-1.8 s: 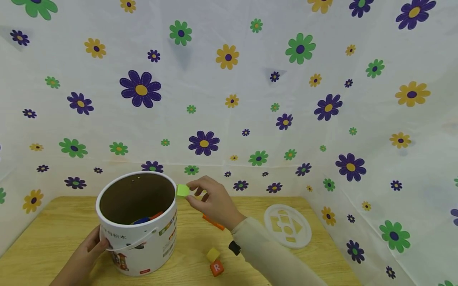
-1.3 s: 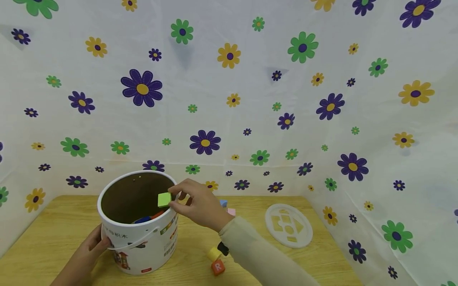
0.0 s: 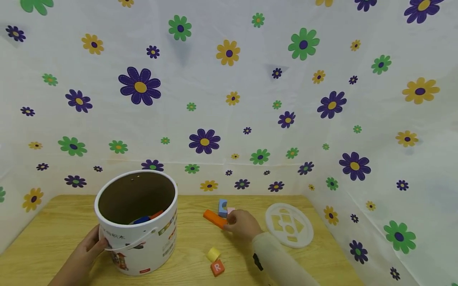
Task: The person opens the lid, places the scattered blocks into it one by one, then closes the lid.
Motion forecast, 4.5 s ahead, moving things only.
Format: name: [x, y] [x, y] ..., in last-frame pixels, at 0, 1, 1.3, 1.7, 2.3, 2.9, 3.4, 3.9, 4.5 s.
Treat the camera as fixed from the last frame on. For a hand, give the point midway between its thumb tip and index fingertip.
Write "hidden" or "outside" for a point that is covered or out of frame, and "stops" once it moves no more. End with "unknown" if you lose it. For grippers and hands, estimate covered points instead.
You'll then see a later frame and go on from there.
long orange rectangular block: [215, 219] [213, 226] [212, 229] [212, 230] [213, 232] [201, 196] [177, 194] hidden hidden
right hand: [226, 223] [227, 227] [226, 229] [226, 229] [226, 227] [217, 197] [195, 191] [181, 195] [214, 237]

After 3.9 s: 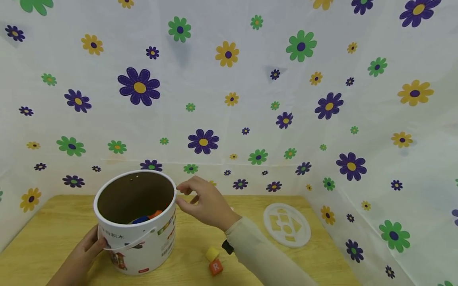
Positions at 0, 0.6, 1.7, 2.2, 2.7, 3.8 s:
yellow half-round block: [213, 253] [213, 253] [210, 251] [212, 232] [208, 200] [150, 214]
right hand: [180, 195] [213, 236] [215, 247] [215, 231] [211, 200] [184, 196]

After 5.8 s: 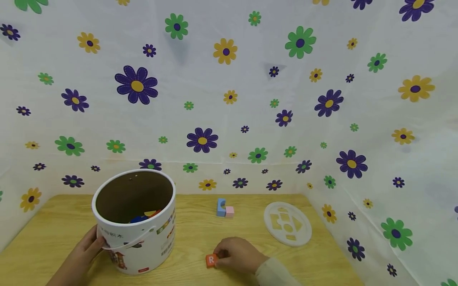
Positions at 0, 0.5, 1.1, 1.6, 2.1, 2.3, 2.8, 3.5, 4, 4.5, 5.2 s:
orange-red block with letter R: [212, 261] [211, 259] [210, 259] [206, 230] [192, 192] [180, 188] hidden hidden hidden hidden hidden
pink cube block: [230, 211] [230, 211] [230, 211] [230, 211] [230, 211] [230, 211] [230, 211] [230, 211] [229, 211] [231, 211] [206, 194]
right hand: [216, 257] [215, 257] [214, 256] [210, 227] [197, 192] [186, 190] [173, 193] [233, 204] [231, 210] [235, 209] [210, 192]

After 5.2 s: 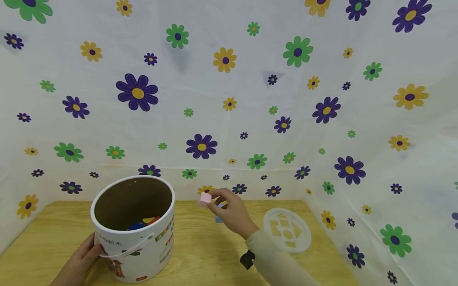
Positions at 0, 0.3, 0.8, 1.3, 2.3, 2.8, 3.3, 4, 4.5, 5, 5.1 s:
pink cube block: [205, 199] [186, 197] [156, 204] hidden hidden hidden hidden hidden hidden hidden hidden
light blue arch block: [219, 218] [219, 218] [219, 218] [219, 218] [220, 213] [221, 214] [230, 232] [245, 248] [246, 243] stops
right hand: [209, 198] [191, 196] [165, 201] [171, 207] [225, 215] [225, 218] [237, 233] [251, 243] stops

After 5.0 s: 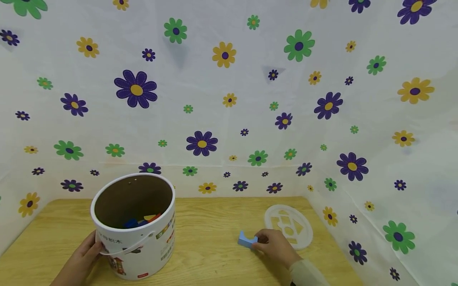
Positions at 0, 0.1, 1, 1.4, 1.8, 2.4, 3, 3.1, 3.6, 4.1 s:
light blue arch block: [247, 241] [247, 241] [225, 212] [187, 192] [158, 200] hidden hidden hidden hidden hidden
right hand: [252, 240] [252, 240] [232, 210] [199, 191] [171, 195] [181, 202] [229, 221] [235, 223] [256, 225] [274, 233]

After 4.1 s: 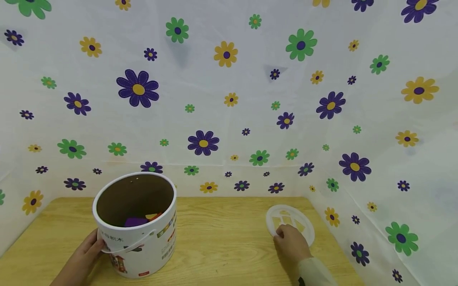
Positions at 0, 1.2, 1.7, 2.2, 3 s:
white shape-sorter lid: [291, 225] [162, 184] [129, 197] [129, 200] [131, 200]
left hand: [111, 228] [112, 227] [112, 225] [95, 205] [115, 196]
right hand: [275, 233] [185, 209] [158, 215] [160, 204] [164, 194]

